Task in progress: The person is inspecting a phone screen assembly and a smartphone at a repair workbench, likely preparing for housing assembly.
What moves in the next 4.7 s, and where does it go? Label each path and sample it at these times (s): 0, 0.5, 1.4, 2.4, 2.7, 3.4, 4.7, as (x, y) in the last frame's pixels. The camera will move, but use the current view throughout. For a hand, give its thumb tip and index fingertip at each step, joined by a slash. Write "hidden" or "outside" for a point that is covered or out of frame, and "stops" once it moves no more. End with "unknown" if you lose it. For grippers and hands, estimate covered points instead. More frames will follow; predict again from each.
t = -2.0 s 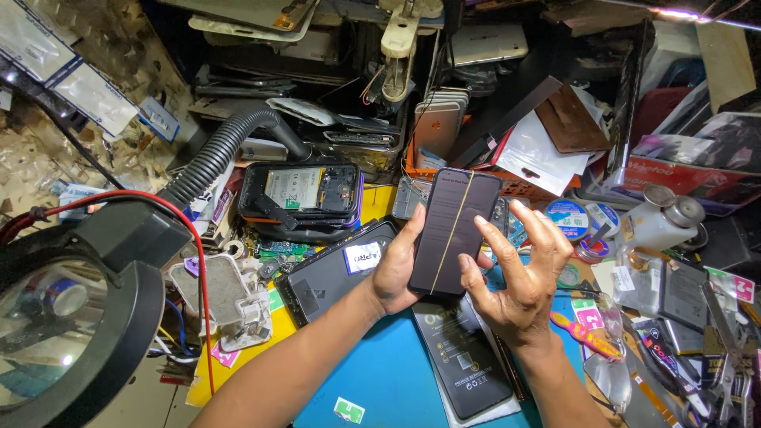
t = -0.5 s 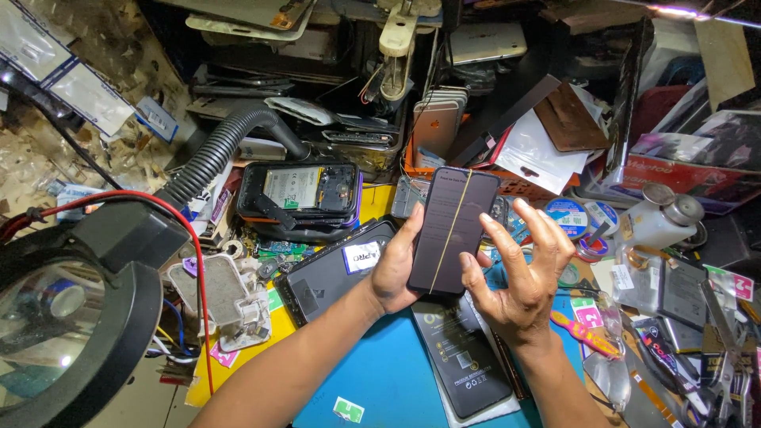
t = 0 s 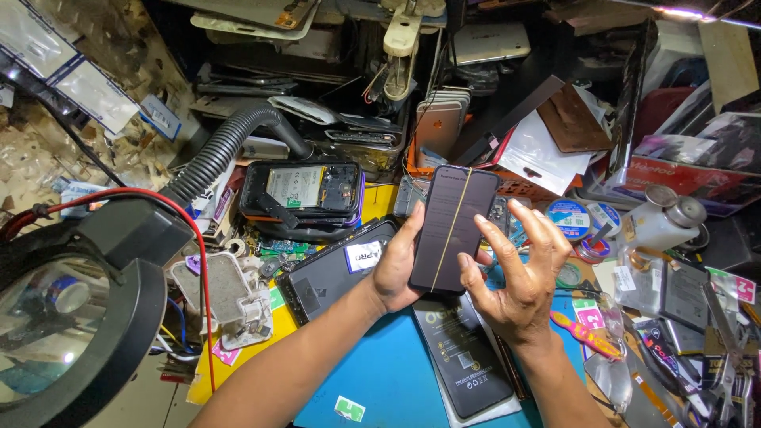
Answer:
black phone with rubber band: (453, 229) (453, 229) (453, 228) (454, 231) (455, 230) (454, 230) (437, 215)
left hand: (425, 201)/(473, 214) (424, 203)/(472, 214) (425, 202)/(471, 213) (428, 201)/(475, 212) (428, 201)/(476, 214) (426, 201)/(476, 215) (402, 186)/(452, 192)
right hand: (460, 255)/(478, 220) (461, 255)/(479, 220) (459, 255)/(477, 220) (460, 256)/(477, 220) (459, 255)/(476, 221) (460, 256)/(477, 222) (457, 270)/(452, 245)

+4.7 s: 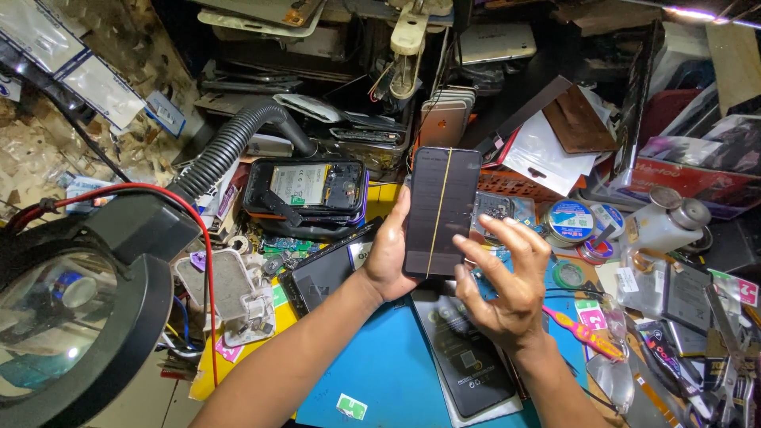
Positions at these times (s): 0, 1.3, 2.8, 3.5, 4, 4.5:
black phone with rubber band: (441, 213) (451, 221) (556, 174) (667, 125) (452, 169) (424, 177)
black phone case with white label: (335, 270) (335, 270) (335, 270) (335, 270) (335, 270) (356, 268)
left hand: (407, 184)/(457, 190) (420, 195)/(471, 205) (433, 212)/(459, 185) (384, 193)/(411, 171) (329, 203)/(373, 180) (377, 302)/(359, 251)
right hand: (461, 268)/(456, 243) (468, 253)/(474, 221) (595, 190)/(586, 179) (699, 146)/(703, 143) (479, 180)/(471, 171) (446, 190)/(439, 179)

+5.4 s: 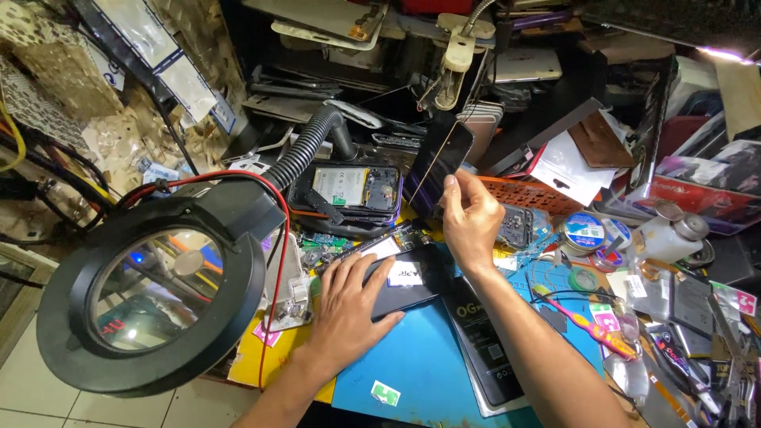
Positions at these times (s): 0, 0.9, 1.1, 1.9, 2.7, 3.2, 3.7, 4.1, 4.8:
black phone with rubber band: (438, 164) (433, 167) (398, 190) (289, 240) (275, 261) (278, 250) stops
peach Oppo smartphone with printed screen film: (483, 339) (483, 339) (483, 339) (483, 339) (483, 339) (483, 339) (483, 339) (492, 337) (504, 309)
left hand: (402, 314)/(393, 259) (402, 317)/(382, 254) (401, 328)/(383, 270) (298, 330)/(239, 307) (291, 328)/(248, 306) (320, 374)/(253, 333) (418, 360)/(405, 308) (475, 362)/(468, 322) (492, 293)/(494, 278)
right hand: (451, 179)/(448, 174) (455, 183)/(448, 184) (421, 205)/(413, 223) (312, 235)/(308, 238) (289, 243)/(277, 230) (385, 286)/(367, 281) outside/(581, 380) (470, 357)/(509, 306) (495, 349)/(536, 294)

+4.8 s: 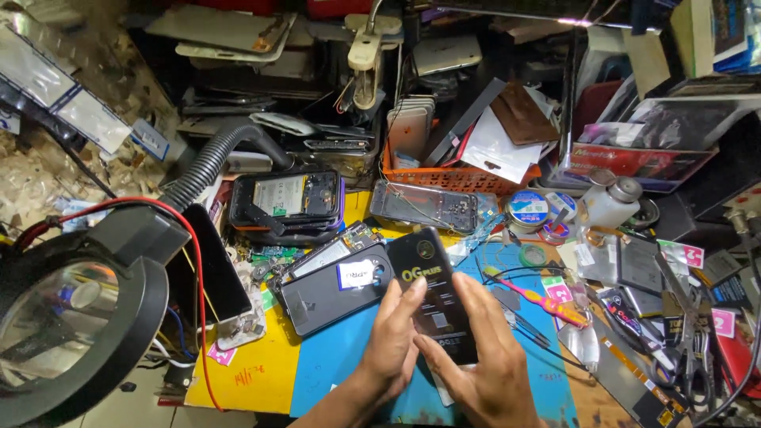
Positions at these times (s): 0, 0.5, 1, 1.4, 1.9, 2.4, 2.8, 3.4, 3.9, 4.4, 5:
peach Oppo smartphone with printed screen film: (433, 297) (415, 320) (426, 313) (425, 309) (421, 309) (422, 304) (416, 299) (417, 283) (420, 248) (413, 255) (407, 248)
left hand: (422, 283)/(429, 268) (410, 269)/(459, 284) (418, 267)/(470, 278) (420, 262)/(466, 296) (417, 269)/(467, 294) (410, 254)/(472, 289) (408, 259)/(461, 284) (395, 231)/(463, 267) (382, 205)/(453, 215) (367, 218)/(435, 224) (358, 212)/(439, 213)
right hand: (426, 338)/(456, 278) (409, 323)/(439, 237) (408, 312)/(443, 232) (419, 288)/(446, 241) (448, 249)/(448, 250) (487, 225)/(479, 242) (450, 247)/(450, 241) (463, 254)/(470, 232) (457, 278)/(461, 254) (422, 321)/(416, 311) (430, 314)/(454, 292)

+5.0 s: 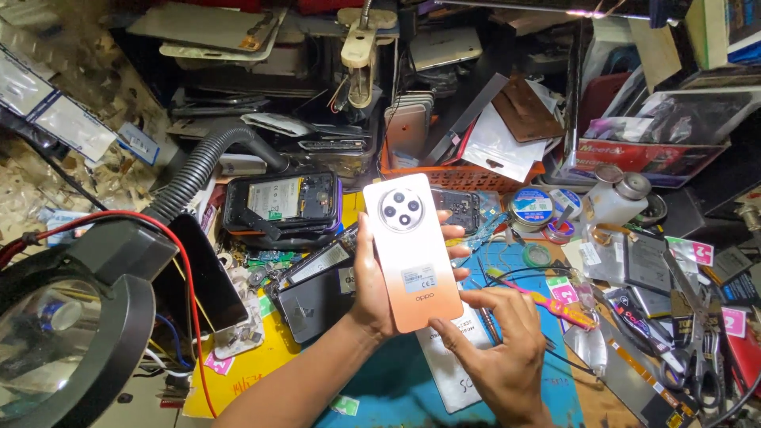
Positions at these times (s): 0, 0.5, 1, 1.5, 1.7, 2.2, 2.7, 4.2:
peach Oppo smartphone with printed screen film: (413, 253) (421, 261) (437, 278) (441, 290) (443, 292) (443, 298) (430, 288) (437, 285)
left hand: (360, 214)/(446, 215) (372, 219)/(461, 229) (399, 228)/(484, 256) (408, 231)/(491, 274) (410, 234)/(495, 281) (416, 238)/(496, 291) (404, 228)/(482, 267) (403, 232)/(478, 279)
right hand: (436, 321)/(461, 298) (457, 311)/(477, 267) (501, 260)/(497, 243) (465, 300)/(489, 219) (472, 290)/(493, 229) (496, 246)/(499, 239) (490, 259)/(486, 225) (474, 263)/(480, 216)

